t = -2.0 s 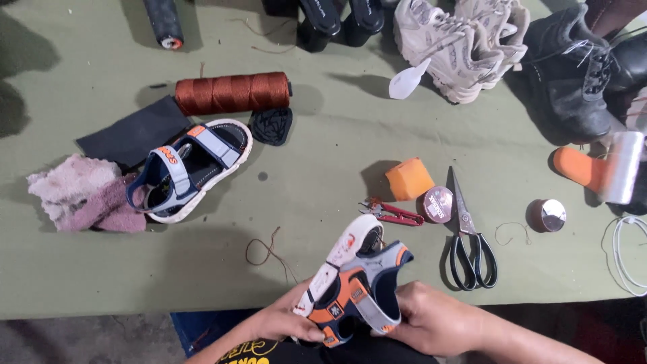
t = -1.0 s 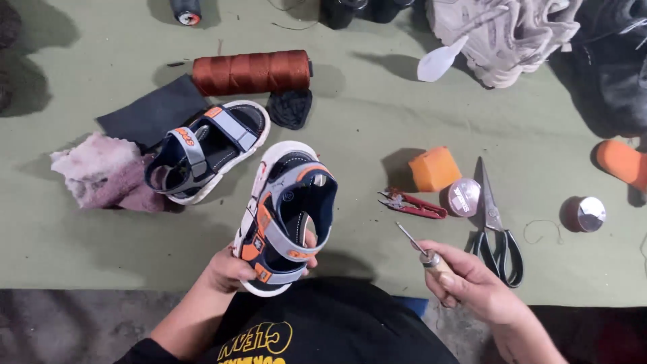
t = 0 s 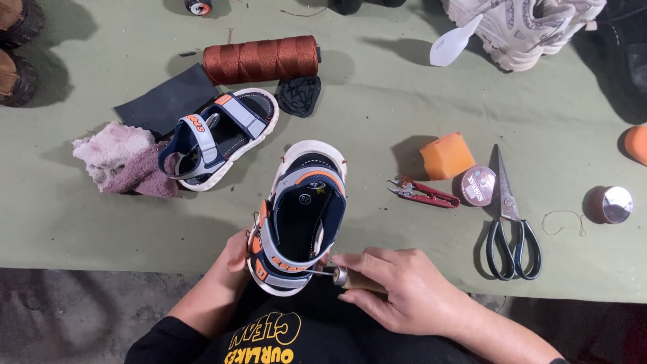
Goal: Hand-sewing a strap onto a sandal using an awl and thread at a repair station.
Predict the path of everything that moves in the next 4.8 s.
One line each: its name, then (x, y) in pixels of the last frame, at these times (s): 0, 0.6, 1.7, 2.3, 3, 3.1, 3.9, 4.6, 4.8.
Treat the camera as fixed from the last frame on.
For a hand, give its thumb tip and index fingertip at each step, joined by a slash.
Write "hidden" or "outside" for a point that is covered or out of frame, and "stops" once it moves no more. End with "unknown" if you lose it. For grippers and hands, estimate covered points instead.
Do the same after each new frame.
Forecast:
navy, grey and orange child's sandal: (298, 218) (324, 186) (344, 216) (339, 205) (335, 204) (334, 204) (337, 207) (336, 202) (336, 197)
wooden-handled awl: (346, 277) (403, 241) (385, 251) (367, 236) (366, 234) (365, 234) (366, 239) (372, 232) (392, 221)
left hand: (264, 249)/(306, 234) (311, 211)/(286, 172) (291, 233)/(312, 222) (290, 235)/(311, 222) (290, 234)/(307, 223) (290, 234)/(307, 223) (289, 235)/(307, 224) (297, 234)/(312, 223) (311, 233)/(317, 223)
right hand: (346, 294)/(335, 258) (391, 252)/(398, 239) (385, 261)/(378, 243) (370, 249)/(368, 229) (369, 247)/(366, 225) (368, 244)/(365, 225) (372, 251)/(367, 232) (378, 246)/(374, 226) (394, 233)/(393, 214)

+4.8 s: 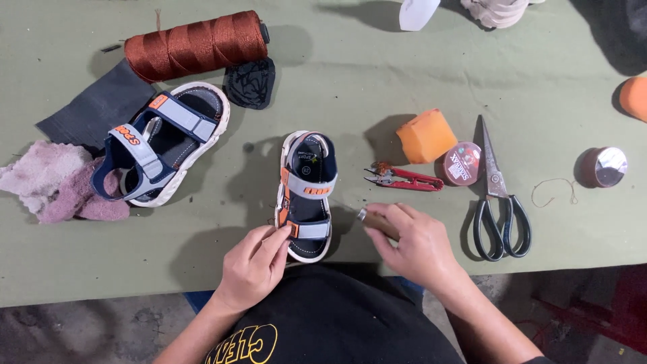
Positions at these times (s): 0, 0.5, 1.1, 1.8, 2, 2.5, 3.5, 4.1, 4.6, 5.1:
navy, grey and orange child's sandal: (305, 196) (307, 198) (305, 201) (333, 194) (330, 194) (324, 198) (333, 205) (344, 208) (330, 201) (322, 194)
wooden-handled awl: (369, 217) (375, 196) stops
length of brown thread: hidden (274, 210) (272, 241) (292, 242) (294, 239) (293, 236) (271, 246) (221, 210) stops
length of brown thread: hidden hidden hidden hidden hidden hidden (353, 211) (371, 204) (350, 197) (351, 206)
left hand: (283, 239)/(286, 229) (287, 246)/(281, 227) (270, 243)/(271, 235) (281, 233)/(286, 242) (302, 241)/(285, 230) (289, 238)/(285, 260) (214, 229)/(224, 252) (186, 237)/(182, 246) (288, 253)/(278, 220) (290, 233)/(282, 196)
right hand: (373, 229)/(371, 208) (301, 226)/(303, 208) (292, 216)/(293, 219) (345, 215)/(347, 219) (344, 215)/(346, 216) (338, 216)/(340, 219) (366, 203)/(362, 209) (380, 197)/(377, 211) (360, 194)/(352, 201) (379, 204)/(373, 209)

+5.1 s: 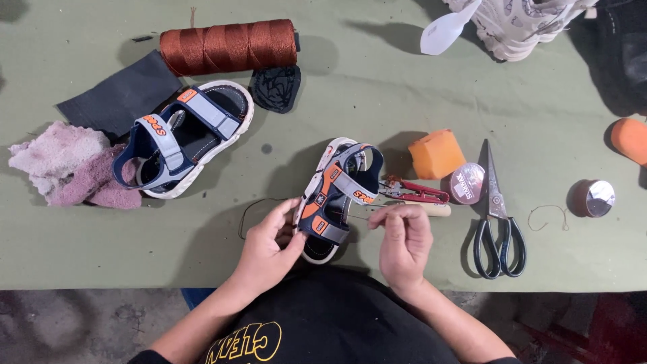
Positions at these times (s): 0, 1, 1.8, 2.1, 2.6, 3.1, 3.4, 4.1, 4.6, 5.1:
navy, grey and orange child's sandal: (337, 200) (332, 202) (328, 212) (329, 215) stops
wooden-handled awl: (427, 209) (409, 222) (395, 252) (392, 258) (369, 252) (368, 246) (367, 245) (366, 245) (368, 244) (355, 236)
length of brown thread: (362, 214) (225, 219) stops
left hand: (303, 235)/(297, 199) (299, 239)/(292, 213) (283, 240)/(296, 231) (281, 245)/(296, 236) (281, 246)/(304, 242) (287, 250)/(303, 249) (288, 250)/(303, 248) (287, 250)/(304, 250) (288, 248)/(304, 248) (274, 250)/(292, 205)
right hand: (396, 214)/(389, 219) (417, 228)/(422, 219) (389, 263)/(391, 245) (389, 272)/(392, 254) (364, 269)/(367, 247) (362, 266)/(364, 243) (362, 261)/(359, 244) (362, 259)/(360, 243) (360, 258)/(361, 241) (362, 249)/(351, 233)

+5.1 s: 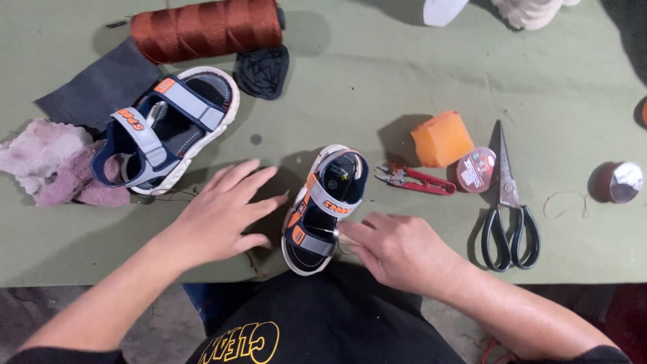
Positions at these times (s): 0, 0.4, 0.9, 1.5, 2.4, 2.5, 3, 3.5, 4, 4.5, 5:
navy, grey and orange child's sandal: (323, 209) (321, 204) (322, 201) (327, 203) (322, 210) (324, 211) (340, 221) (341, 218) (343, 218) (343, 213) (343, 212)
wooden-handled awl: (342, 235) (332, 235) (333, 232) (340, 237) (326, 228) (329, 226) (346, 235) (354, 237) (354, 236) (353, 232) (353, 231)
length of brown thread: (180, 192) (180, 192) (180, 192) (180, 192) (180, 192) (180, 192) (180, 192) (247, 199) (200, 210) (206, 205) (197, 203)
left hand: (265, 245)/(282, 198) (282, 236)/(297, 199) (283, 235)/(296, 195) (287, 229)/(298, 196) (284, 245)/(294, 192) (282, 243)/(281, 196) (217, 230)/(193, 222) (236, 210)/(235, 208) (276, 225)/(277, 227) (287, 224)/(288, 219) (289, 226)/(294, 216)
right hand: (355, 244)/(343, 227) (346, 245)/(334, 225) (339, 239)/(331, 225) (338, 245)/(330, 229) (330, 240)/(320, 219) (337, 241)/(322, 219) (356, 251)/(344, 228) (354, 250)/(345, 225) (362, 247)/(354, 224) stops

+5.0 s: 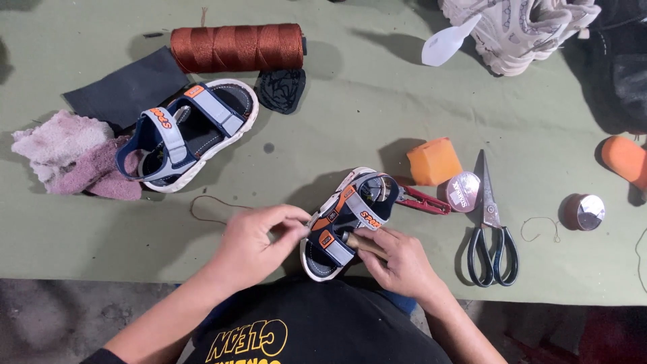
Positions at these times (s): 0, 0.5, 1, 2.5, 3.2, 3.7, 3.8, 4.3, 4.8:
length of brown thread: (220, 203) (208, 201) (235, 209) stops
left hand: (304, 230)/(309, 220) (283, 235)/(283, 218) (303, 222)/(303, 231) (301, 249)/(300, 252) (301, 225)/(305, 232) (312, 227)/(312, 221) (313, 226)/(315, 225) (314, 213)/(310, 223) (309, 221)/(311, 229)

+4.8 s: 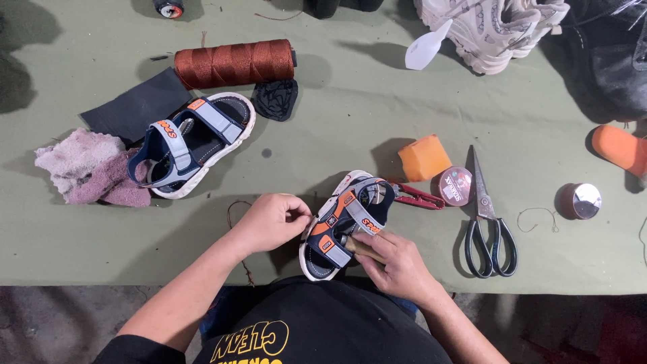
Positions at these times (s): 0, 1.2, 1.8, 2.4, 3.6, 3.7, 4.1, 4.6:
navy, grey and orange child's sandal: (345, 224) (347, 227) (351, 251) (344, 248) (284, 223) (281, 225) (289, 229) (288, 230)
wooden-handled awl: (354, 244) (362, 251) (360, 272) hidden (375, 215) (371, 213) (377, 197) (377, 197)
length of brown thread: (238, 203) (247, 235) (247, 235) (247, 235) hidden hidden hidden hidden
left hand: (305, 219)/(308, 227) (319, 266)/(331, 207) (338, 280)/(358, 268) (330, 293)/(349, 265) (234, 284)/(311, 239) (234, 280)/(309, 237) (244, 282)/(303, 244) (247, 287)/(291, 255)
right hand: (360, 254)/(356, 237) (367, 263)/(364, 240) (377, 280)/(361, 264) (380, 272)/(351, 266) (385, 236)/(385, 212) (379, 233)/(380, 211) (371, 238)/(376, 222) (315, 260)/(316, 237)

